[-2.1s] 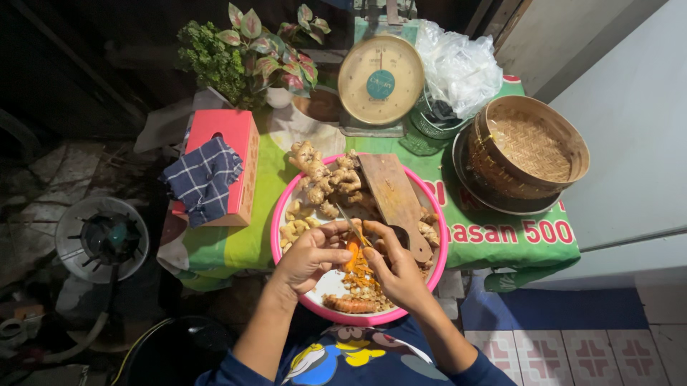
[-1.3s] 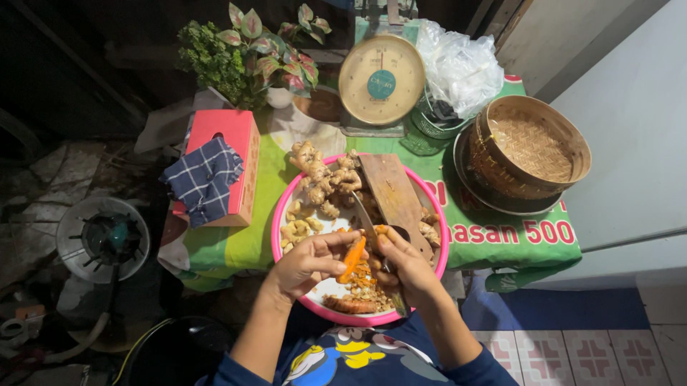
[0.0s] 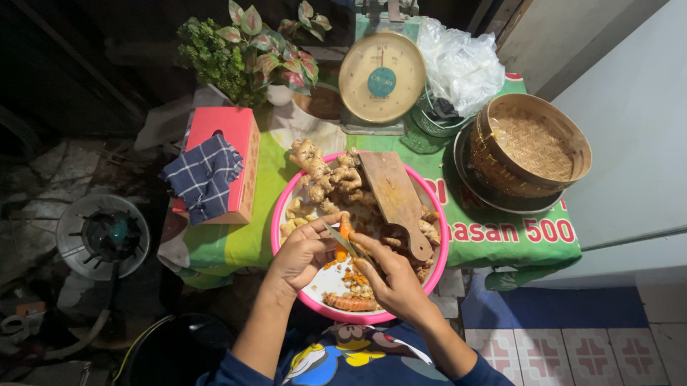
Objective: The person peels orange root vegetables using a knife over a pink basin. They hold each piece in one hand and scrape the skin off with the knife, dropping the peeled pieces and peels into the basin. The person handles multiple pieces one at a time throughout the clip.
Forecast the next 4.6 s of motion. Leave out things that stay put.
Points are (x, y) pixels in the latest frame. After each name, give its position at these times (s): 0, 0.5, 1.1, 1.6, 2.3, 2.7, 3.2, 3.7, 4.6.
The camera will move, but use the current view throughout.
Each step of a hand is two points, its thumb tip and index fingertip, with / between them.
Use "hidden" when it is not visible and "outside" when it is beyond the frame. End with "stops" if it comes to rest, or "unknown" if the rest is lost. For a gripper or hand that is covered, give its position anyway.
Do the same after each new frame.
small kitchen knife: (354, 252) (360, 238) (356, 247) (360, 240) (374, 236) (357, 250) (360, 242) (374, 237) (360, 241)
straight orange turmeric root: (342, 240) (352, 251) (346, 247) (351, 255) (351, 255) (345, 248) (348, 256) (347, 244) (348, 254)
left hand: (334, 242)/(344, 217) (346, 243)/(358, 223) (340, 243)/(353, 221) (347, 245)/(357, 230) (345, 254)/(360, 232) (342, 251)/(352, 222) (348, 254)/(357, 234) (343, 242)/(354, 222) (347, 250)/(356, 229)
right hand: (359, 262)/(354, 234) (366, 248)/(363, 229) (366, 260)/(360, 230) (363, 251)/(362, 229) (383, 238)/(369, 230) (363, 261)/(359, 229) (366, 254)/(362, 229) (380, 241)/(364, 236) (364, 253)/(361, 230)

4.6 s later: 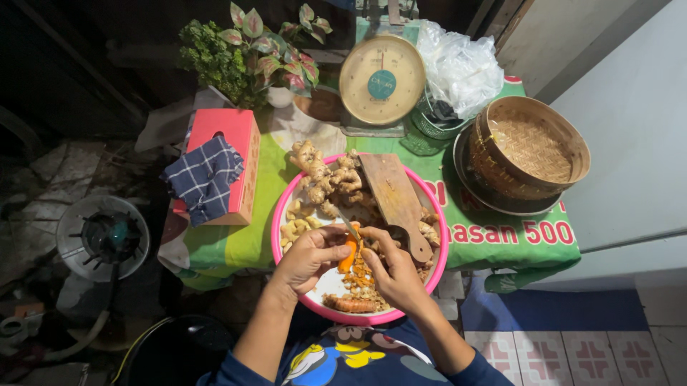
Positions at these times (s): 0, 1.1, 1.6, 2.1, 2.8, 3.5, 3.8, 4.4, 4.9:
small kitchen knife: (360, 241) (352, 257) (349, 254) (355, 248) (373, 237) (379, 244) (379, 250) (379, 244) (371, 255)
straight orange turmeric root: (348, 254) (338, 229) (342, 229) (343, 228) (329, 228) (310, 230) (306, 234) (302, 241) (298, 238)
left hand: (347, 250)/(356, 229) (328, 229)/(334, 210) (330, 240)/(340, 213) (334, 247)/(338, 210) (320, 229)/(320, 203) (309, 239)/(304, 211) (306, 240)/(303, 219) (308, 253)/(302, 231) (302, 250)/(294, 228)
right hand: (364, 254)/(361, 231) (360, 269)/(353, 242) (356, 266)/(352, 243) (361, 261)/(353, 236) (379, 243)/(366, 231) (377, 259)/(380, 238) (375, 263)/(376, 269) (379, 272)/(372, 256) (376, 276)/(368, 262)

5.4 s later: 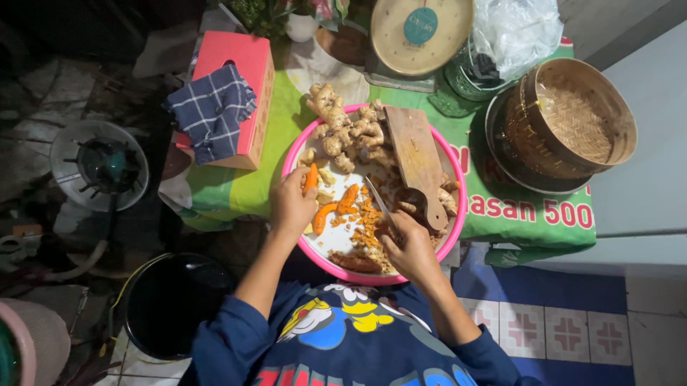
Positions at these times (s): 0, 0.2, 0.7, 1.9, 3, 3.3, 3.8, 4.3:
small kitchen knife: (385, 212) (383, 213) (383, 211) (375, 212) (371, 204) (378, 193) (365, 211) (371, 207)
curved orange turmeric root: (322, 216) (322, 216) hidden (342, 190) (347, 195) (357, 198) (353, 193) (357, 201)
left hand: (313, 190)/(308, 170) (313, 187)/(309, 169) (323, 221)/(328, 206) (341, 202)/(344, 184) (360, 204)/(353, 189) (365, 207)/(358, 193) (353, 207)/(352, 191) (361, 209)/(359, 197)
right hand: (382, 237)/(381, 224) (381, 238)/(380, 228) (384, 231)/(380, 220) (380, 228)/(378, 201) (372, 216)/(373, 189) (385, 206)/(377, 195) (371, 226)/(375, 194) (373, 215)/(375, 195)

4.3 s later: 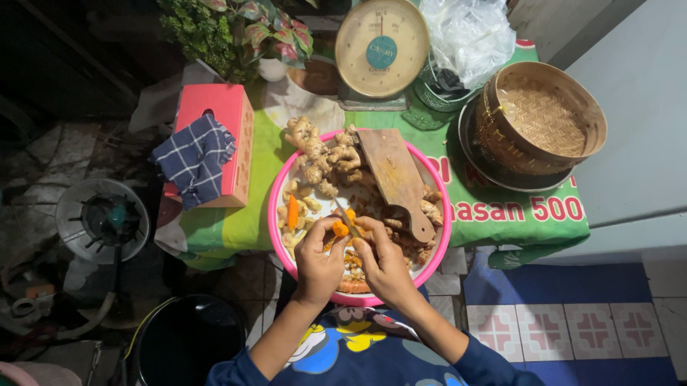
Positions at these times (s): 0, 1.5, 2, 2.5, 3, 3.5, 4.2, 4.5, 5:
small kitchen knife: (354, 231) (369, 228) (355, 241) (359, 239) (366, 236) (356, 236) (368, 233) (358, 231) (366, 227)
left hand: (346, 234)/(341, 223) (344, 234)/(340, 198) (338, 235)/(338, 209) (342, 237)/(345, 220) (335, 232)/(345, 214) (337, 235)/(346, 221) (335, 230)/(344, 214) (338, 232)/(344, 222) (336, 231)/(347, 221)
right hand: (357, 238)/(357, 218) (379, 232)/(367, 225) (362, 255)/(360, 230) (366, 243)/(360, 229) (370, 246)/(368, 233) (363, 248)/(359, 221) (370, 236)/(369, 225) (364, 242)/(363, 214) (370, 231)/(363, 211)

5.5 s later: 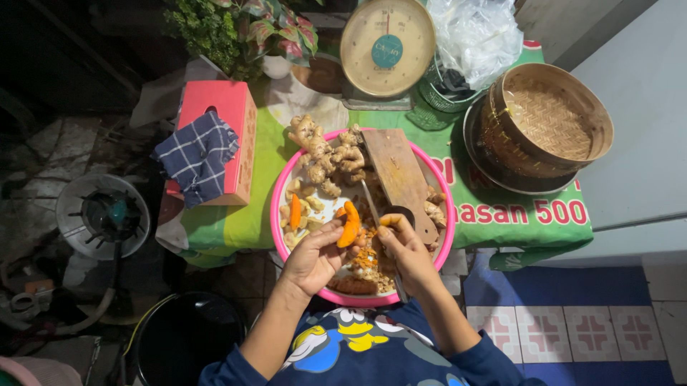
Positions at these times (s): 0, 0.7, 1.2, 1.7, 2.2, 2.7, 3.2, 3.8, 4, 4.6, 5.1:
small kitchen knife: (377, 222) (354, 233) (369, 224) (350, 227) (343, 227) (358, 230) (371, 225) (389, 205) (383, 223) (379, 223) (399, 213)
curved orange turmeric root: (351, 224) (347, 218) (339, 214) (342, 197) (339, 194) (341, 205) (362, 205) (368, 204) (368, 197) (369, 210) (372, 217)
left hand: (337, 231)/(346, 222) (338, 231)/(345, 216) (330, 218)/(336, 205) (333, 209)/(332, 188) (331, 202)/(335, 197) (336, 207)/(341, 202) (360, 221)/(349, 178) (359, 218)/(356, 177) (362, 221)/(356, 175) (362, 229)/(363, 190) (358, 229)/(367, 191)
right hand: (382, 230)/(378, 224) (362, 247)/(358, 226) (376, 234)/(374, 228) (356, 245)/(357, 211) (348, 247)/(352, 212) (365, 233)/(356, 224) (376, 225)/(367, 236) (398, 231)/(389, 203) (390, 248)/(387, 208) (390, 246)/(385, 213) (410, 225)/(391, 213)

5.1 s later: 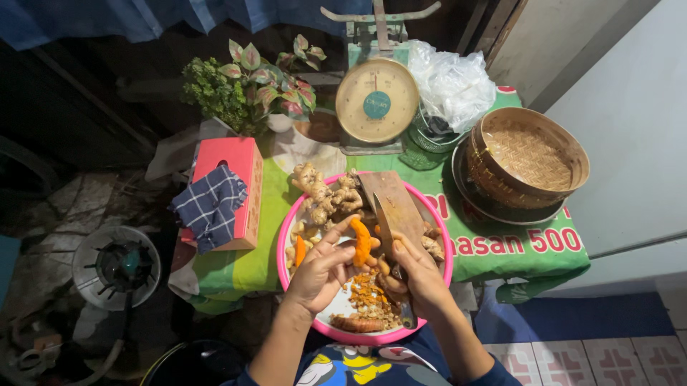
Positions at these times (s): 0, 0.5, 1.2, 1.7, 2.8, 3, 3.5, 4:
small kitchen knife: (388, 238) (370, 254) (391, 239) (365, 255) (385, 246) (369, 249) (385, 247) (384, 249)
curved orange turmeric root: (363, 241) (352, 236) (355, 242) (359, 236) (359, 248) (359, 248) (363, 252) (363, 257)
left hand: (350, 252)/(357, 219) (344, 247)/(349, 217) (352, 252)/(361, 231) (355, 259)/(359, 231) (356, 257)/(362, 234) (356, 259)/(361, 238) stops
right hand: (398, 248)/(381, 238) (375, 266)/(370, 240) (400, 249)/(385, 245) (373, 271)/(372, 239) (386, 255)/(376, 244) (374, 265)/(375, 240) (387, 252)/(376, 233) (388, 251)/(380, 235)

